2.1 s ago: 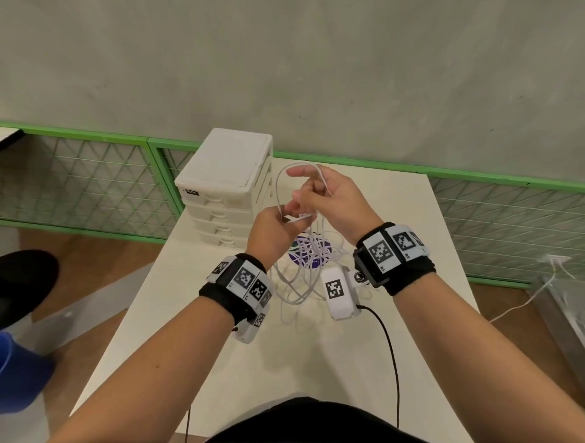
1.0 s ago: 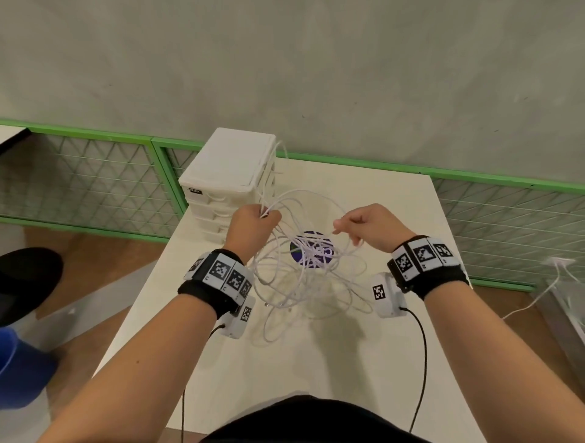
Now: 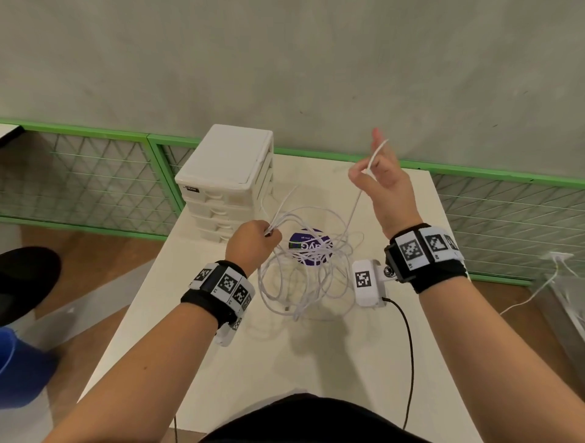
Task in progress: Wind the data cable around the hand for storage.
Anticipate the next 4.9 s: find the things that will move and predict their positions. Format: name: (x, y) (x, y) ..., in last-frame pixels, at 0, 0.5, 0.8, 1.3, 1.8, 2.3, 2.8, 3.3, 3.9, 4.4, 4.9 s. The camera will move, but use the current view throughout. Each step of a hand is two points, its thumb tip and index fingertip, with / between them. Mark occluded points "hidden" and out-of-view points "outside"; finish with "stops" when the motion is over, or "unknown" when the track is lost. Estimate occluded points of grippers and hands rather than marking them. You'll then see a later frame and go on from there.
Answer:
white data cable bundle: (306, 258) (305, 258) (302, 255) (302, 254) (308, 245) (314, 247) (317, 259) (315, 236) (319, 260) (293, 260) (283, 266)
left hand: (274, 231)/(265, 245) (286, 215)/(283, 229) (287, 212)/(294, 210) (302, 212)/(307, 188) (275, 166)/(282, 160) (295, 192)/(302, 180) (310, 229)/(301, 236) (312, 193)/(313, 203) (313, 222)/(308, 230) (257, 230)/(250, 238) (248, 225)/(245, 234)
right hand: (349, 174)/(353, 175) (363, 208)/(353, 214) (354, 218)/(369, 212) (321, 200)/(315, 181) (358, 187)/(357, 190) (355, 172)/(341, 198) (369, 104)/(345, 121) (303, 212)/(297, 204) (325, 198)/(336, 203) (438, 130)/(437, 141) (418, 150)/(418, 157)

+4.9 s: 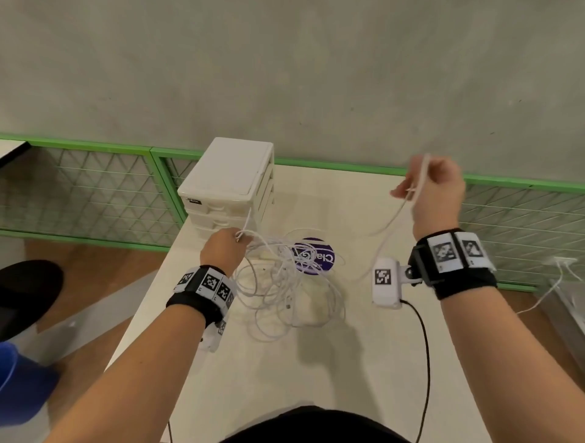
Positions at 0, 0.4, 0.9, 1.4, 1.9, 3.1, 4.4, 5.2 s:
white data cable bundle: (285, 276) (293, 279) (302, 276) (316, 278) (301, 275) (343, 254) (353, 223) (341, 243)
left hand: (250, 235)/(247, 245) (279, 219)/(279, 227) (293, 222)/(288, 231) (312, 249)/(299, 261) (285, 246)/(275, 219) (290, 143)/(277, 163) (290, 111)/(289, 128) (349, 185)/(343, 221)
right hand: (415, 160)/(415, 167) (298, 244)/(299, 240) (316, 245)/(307, 241) (320, 204)/(318, 212) (379, 227)/(372, 180) (361, 260)/(363, 242) (354, 231)/(364, 198) (328, 182)/(326, 183)

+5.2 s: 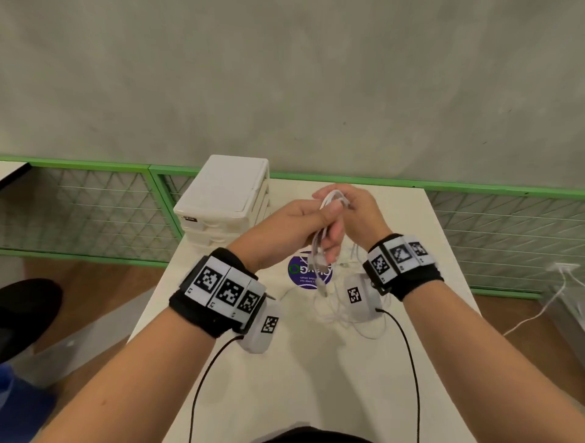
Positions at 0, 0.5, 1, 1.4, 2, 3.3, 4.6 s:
white data cable bundle: (334, 260) (313, 241) (300, 247) (299, 251) (301, 257) (325, 263) (332, 289)
left hand: (338, 204)/(332, 240) (273, 154)/(288, 176) (252, 162)/(267, 185) (254, 170)/(267, 186) (275, 181)/(279, 203) (321, 227)/(325, 242) (330, 230)/(303, 248)
right hand: (319, 199)/(317, 201) (336, 218)/(324, 197) (294, 231)/(295, 221) (295, 226)/(291, 218) (285, 230)/(289, 227) (326, 203)/(325, 211) (326, 239)/(327, 231)

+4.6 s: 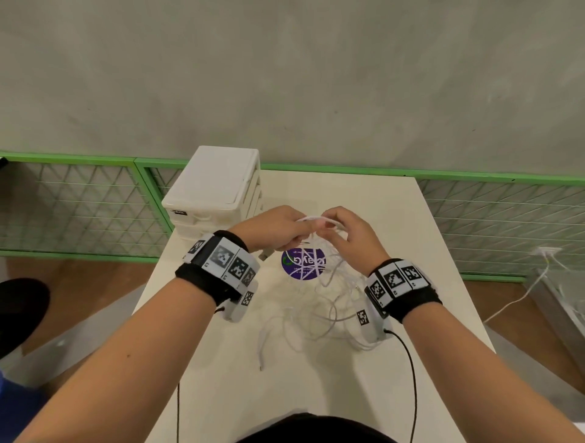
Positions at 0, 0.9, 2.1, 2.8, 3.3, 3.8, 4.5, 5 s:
white data cable bundle: (327, 279) (291, 227) (322, 229) (318, 230) (321, 244) (326, 256) (305, 258) (321, 243)
left hand: (324, 219)/(297, 238) (206, 140)/(202, 170) (283, 159)/(262, 190) (230, 128)/(214, 168) (279, 152)/(257, 179) (328, 212)/(288, 229) (279, 187)/(266, 210) (311, 199)/(300, 217)
right hand: (320, 229)/(320, 221) (381, 284)/(377, 288) (301, 251)/(321, 222) (319, 264)/(323, 219) (309, 209)/(334, 162) (315, 183)/(300, 171) (293, 253)/(288, 254) (315, 252)/(328, 214)

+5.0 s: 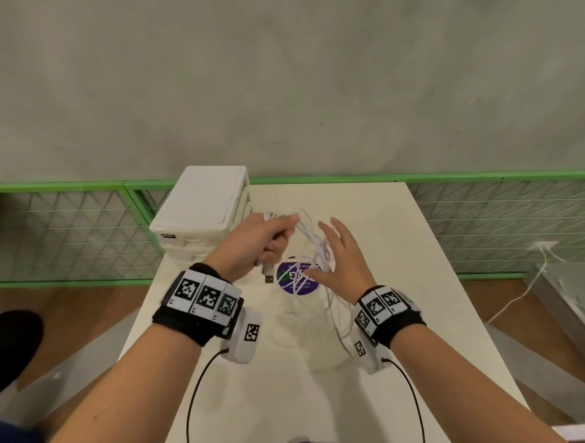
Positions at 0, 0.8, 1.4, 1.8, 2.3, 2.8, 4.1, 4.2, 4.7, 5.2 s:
white data cable bundle: (311, 260) (301, 270) (306, 259) (305, 244) (297, 260) (303, 261) (305, 272) (308, 265) (315, 293) (319, 279)
left hand: (297, 216)/(287, 236) (304, 202)/(295, 228) (264, 203)/(259, 227) (249, 190)/(247, 213) (228, 187)/(228, 210) (302, 202)/(297, 231) (303, 257)/(270, 267) (296, 270)/(267, 277) (238, 235)/(212, 246) (233, 210)/(214, 224)
right hand: (308, 267)/(318, 228) (306, 272)/(298, 274) (336, 249)/(333, 244) (353, 241)/(347, 242) (359, 272)/(367, 277) (313, 255)/(303, 251) (326, 223)/(318, 215) (338, 216)/(331, 208) (351, 276)/(347, 287) (362, 273)/(379, 255)

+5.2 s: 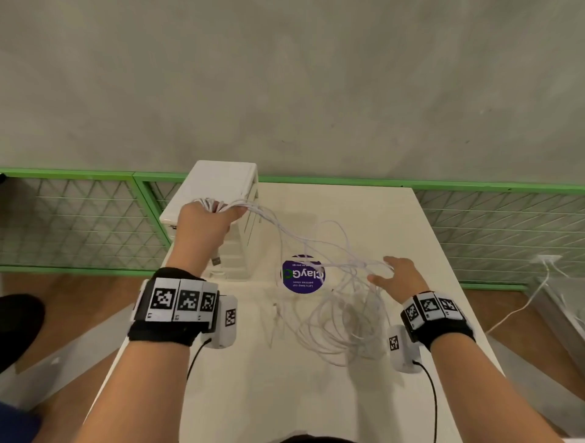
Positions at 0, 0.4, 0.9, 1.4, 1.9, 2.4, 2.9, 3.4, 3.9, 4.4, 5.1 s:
white data cable bundle: (324, 279) (308, 224) (352, 259) (309, 208) (311, 257) (320, 268) (313, 267) (302, 268) (315, 259) (318, 268) (327, 285)
left hand: (245, 206)/(226, 218) (317, 208)/(294, 220) (288, 253)/(263, 262) (292, 139)/(310, 168) (310, 219)/(296, 245) (313, 224)/(298, 244) (240, 202)/(238, 224) (292, 209)/(283, 235) (252, 222)/(239, 245) (276, 226)/(282, 243) (311, 275)/(287, 289)
right hand: (366, 275)/(384, 258) (301, 228)/(298, 222) (362, 214)/(361, 215) (317, 250)/(316, 256) (318, 243)/(313, 245) (323, 253)/(328, 234) (376, 278)/(374, 285) (311, 274)/(307, 248) (361, 230)/(354, 231) (361, 240)/(349, 242) (372, 210)/(358, 211)

